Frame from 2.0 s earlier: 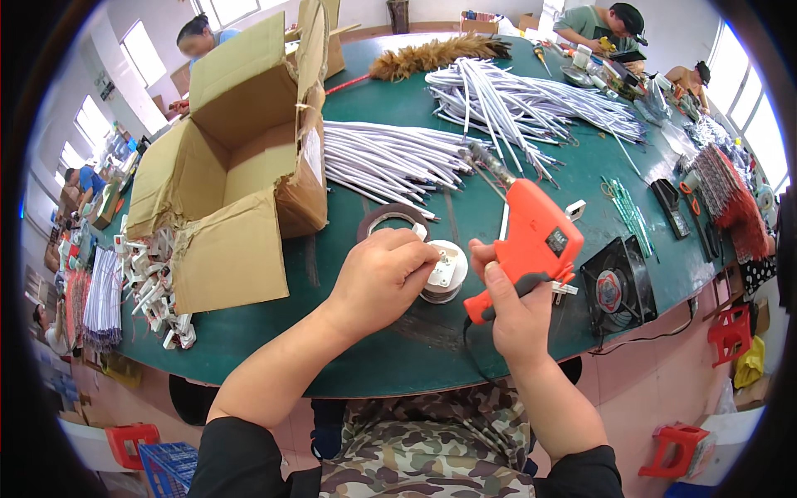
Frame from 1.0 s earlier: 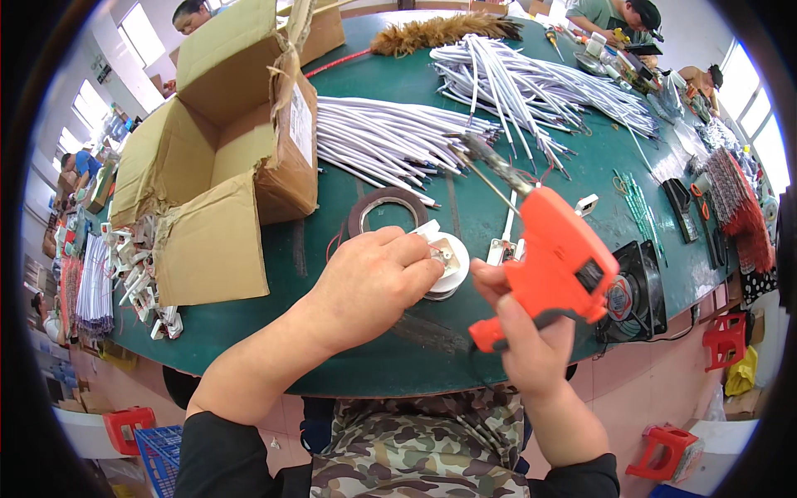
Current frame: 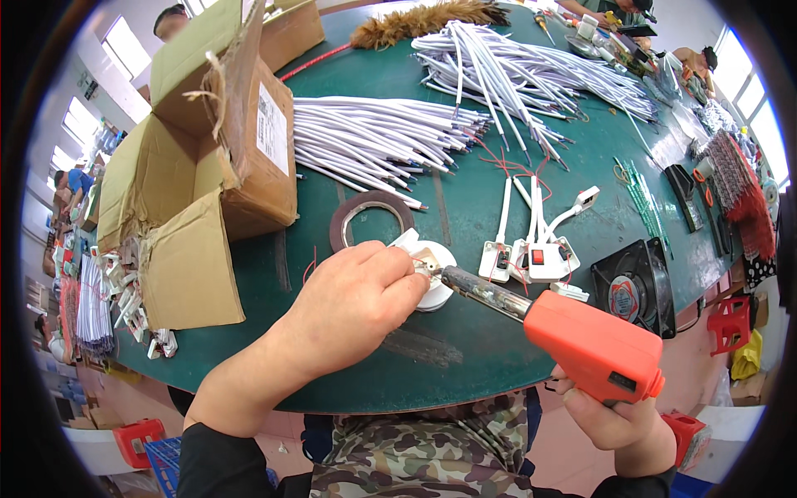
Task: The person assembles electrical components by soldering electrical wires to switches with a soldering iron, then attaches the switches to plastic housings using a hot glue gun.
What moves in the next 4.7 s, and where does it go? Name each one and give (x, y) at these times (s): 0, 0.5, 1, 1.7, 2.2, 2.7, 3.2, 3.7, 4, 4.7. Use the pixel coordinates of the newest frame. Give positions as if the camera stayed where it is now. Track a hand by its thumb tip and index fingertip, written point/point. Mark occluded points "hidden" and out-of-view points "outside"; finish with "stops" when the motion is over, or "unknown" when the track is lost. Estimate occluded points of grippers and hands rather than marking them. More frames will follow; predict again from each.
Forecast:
orange soldering gun: (585, 342) (575, 336) (568, 325) (572, 326) (568, 315) (564, 317) (561, 319) (559, 321) (559, 323) (579, 319)
right hand: (574, 396)/(569, 359) (568, 391)/(568, 347) (569, 388)/(567, 326) (574, 392)/(571, 343) (570, 382)/(572, 325) (567, 382)/(567, 324) (572, 390)/(568, 341) (571, 389)/(567, 349) (570, 388)/(567, 351) (581, 385)/(586, 333)

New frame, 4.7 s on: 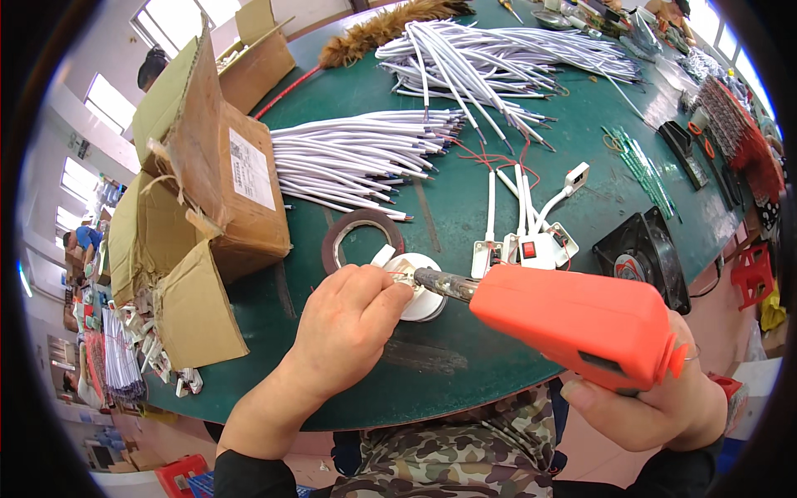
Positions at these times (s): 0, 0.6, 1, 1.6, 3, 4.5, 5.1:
orange soldering gun: (563, 319) (582, 316) (595, 312) (598, 312) (605, 301) (588, 343) (634, 325)
white switch and plug assembly with tube: (402, 270) (402, 273) (403, 274) (404, 275) (401, 278) (413, 287) (406, 285)
right hand: (573, 388)/(569, 334) (588, 394)/(581, 326) (596, 396)/(595, 302) (597, 394)/(599, 300) (601, 374)/(598, 285) (575, 403)/(577, 351) (612, 397)/(614, 322)

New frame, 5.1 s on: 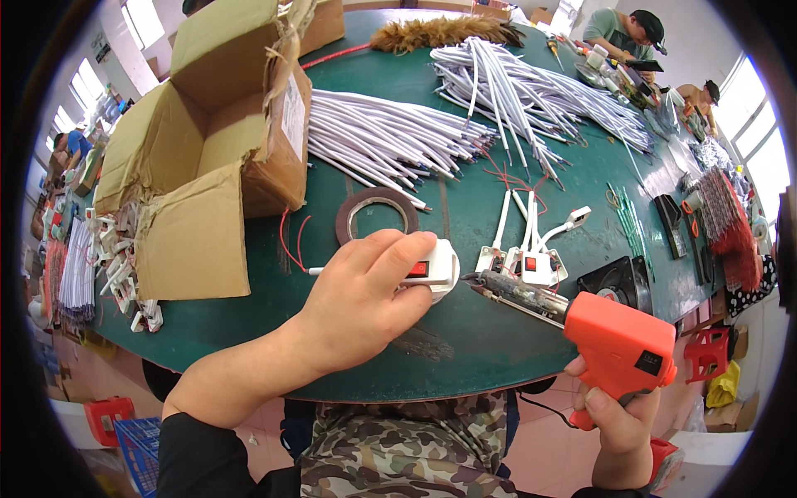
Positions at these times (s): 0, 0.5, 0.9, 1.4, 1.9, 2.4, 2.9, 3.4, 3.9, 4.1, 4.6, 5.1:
orange soldering gun: (615, 340) (623, 334) (638, 321) (626, 326) (624, 326) (616, 328) (616, 331) (614, 331) (597, 337) (588, 341) (583, 339) (569, 340)
white switch and plug assembly with tube: (427, 265) (423, 249) (424, 252) (421, 255) (428, 248) (429, 243) (431, 240) (431, 245) stops
left hand: (408, 301)/(411, 290) (403, 282)/(411, 272) (402, 277)/(410, 265) (396, 284)/(409, 267) (408, 277)/(425, 264) (416, 275)/(430, 261) (429, 277)/(429, 269) (411, 279)/(420, 269) (396, 278)/(417, 273) (396, 280)/(418, 274) (400, 278)/(417, 277) (399, 287)/(417, 277)
right hand: (592, 395)/(597, 336) (600, 391)/(604, 327) (612, 381)/(616, 321) (603, 385)/(605, 320) (598, 384)/(604, 316) (591, 385)/(598, 319) (590, 390)/(597, 322) (587, 391)/(597, 321) (573, 395)/(581, 330) (567, 397)/(574, 337) (562, 394)/(572, 337) (550, 399)/(557, 347)

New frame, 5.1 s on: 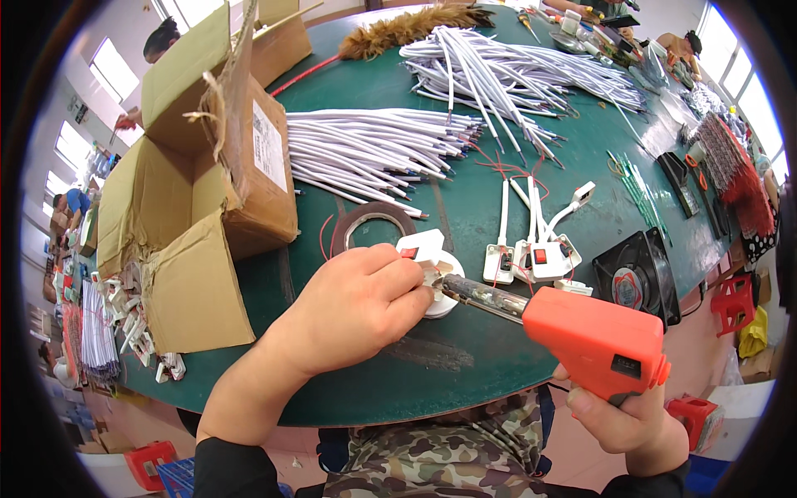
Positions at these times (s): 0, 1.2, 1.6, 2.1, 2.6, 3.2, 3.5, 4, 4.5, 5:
orange soldering gun: (589, 336) (552, 351) (550, 351) (549, 354) (610, 349) (676, 345) (678, 339) (674, 339) (668, 339) (682, 356)
white switch and plug assembly with tube: (425, 259) (400, 257) (397, 257) (395, 256) (398, 258) (402, 277) (404, 281) (399, 283) (394, 282) (389, 274)
right hand: (576, 400)/(576, 346) (559, 411)/(563, 377) (560, 419)/(563, 370) (559, 419)/(562, 371) (603, 416)/(617, 359) (652, 394)/(660, 335) (656, 387)/(662, 330) (650, 385)/(658, 331) (650, 384)/(650, 332) (657, 402)/(668, 344)

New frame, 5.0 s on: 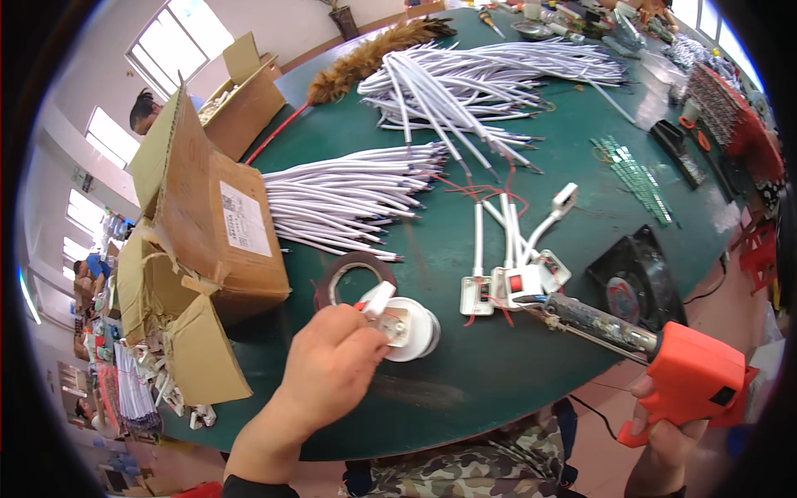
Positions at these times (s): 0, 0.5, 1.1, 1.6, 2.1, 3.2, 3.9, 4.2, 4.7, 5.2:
orange soldering gun: (691, 369) hidden (710, 170) (704, 173) stops
white switch and plug assembly with tube: (384, 314) (337, 309) (358, 290) (392, 304) (417, 299) stops
white switch housing with straight tube: (523, 283) (523, 283) (523, 283) (523, 283) (512, 279) (480, 385) (478, 447) (488, 435) (463, 421) (418, 406)
left hand: (381, 348)/(379, 342) (345, 338)/(330, 344) (362, 328)/(351, 325) (392, 343)/(387, 327) (386, 370)/(380, 363) (399, 378)/(424, 361) (421, 446)/(441, 427) (438, 425)/(456, 409) (433, 398)/(445, 388) (374, 383)/(387, 375)

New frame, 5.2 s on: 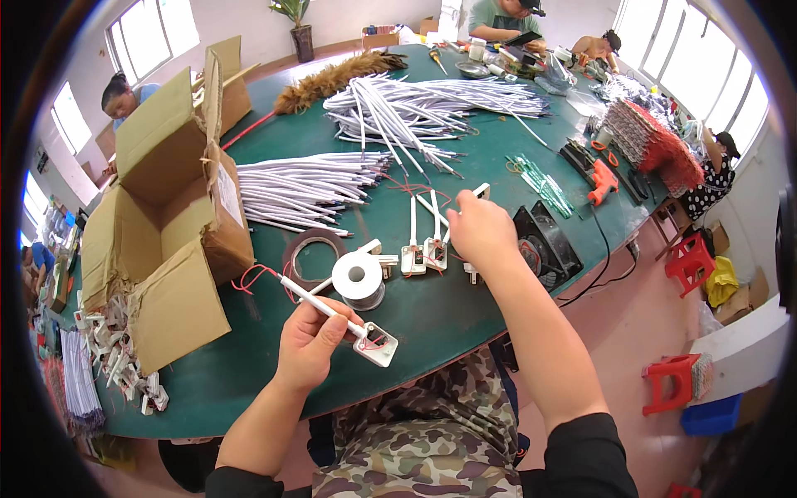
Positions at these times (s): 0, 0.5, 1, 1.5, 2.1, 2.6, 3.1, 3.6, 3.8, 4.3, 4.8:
white switch housing with straight tube: (374, 342) (363, 350) (351, 354) (327, 367) (328, 381) (321, 376) (322, 373) (321, 371) (314, 368) (313, 368) (321, 363)
white switch housing with bent tube: (481, 194) (450, 138) (433, 186) (356, 336) (343, 375) (334, 372) (333, 369) (329, 362) (322, 360) (321, 360) (331, 354)
white switch housing with straight tube: (435, 253) (435, 253) (435, 253) (435, 253) (439, 250) (446, 247) (433, 281) (350, 379) (346, 375) (344, 376) (358, 369)
white switch and plug assembly with tube: (469, 243) (469, 243) (469, 243) (469, 243) (469, 243) (469, 243) (467, 243) (465, 244) (465, 244) (455, 247) (446, 286)
left hand: (338, 318)/(347, 315) (335, 332)/(339, 324) (331, 323)/(341, 320) (314, 290)/(342, 308) (346, 328)/(353, 319) (333, 324)/(337, 316) (324, 315)/(328, 311) (327, 315)/(330, 311) (321, 310)/(323, 307) (318, 311)/(319, 308) (325, 305)/(330, 303)
right hand: (453, 209)/(461, 204) (447, 191)/(455, 167) (445, 258)/(433, 224) (438, 319)/(402, 315) (438, 223)/(449, 211) (428, 217)/(432, 202) (411, 241)/(422, 229) (419, 222)/(423, 216) (459, 223)/(460, 217) (438, 225)/(443, 219) (428, 258)/(434, 252)

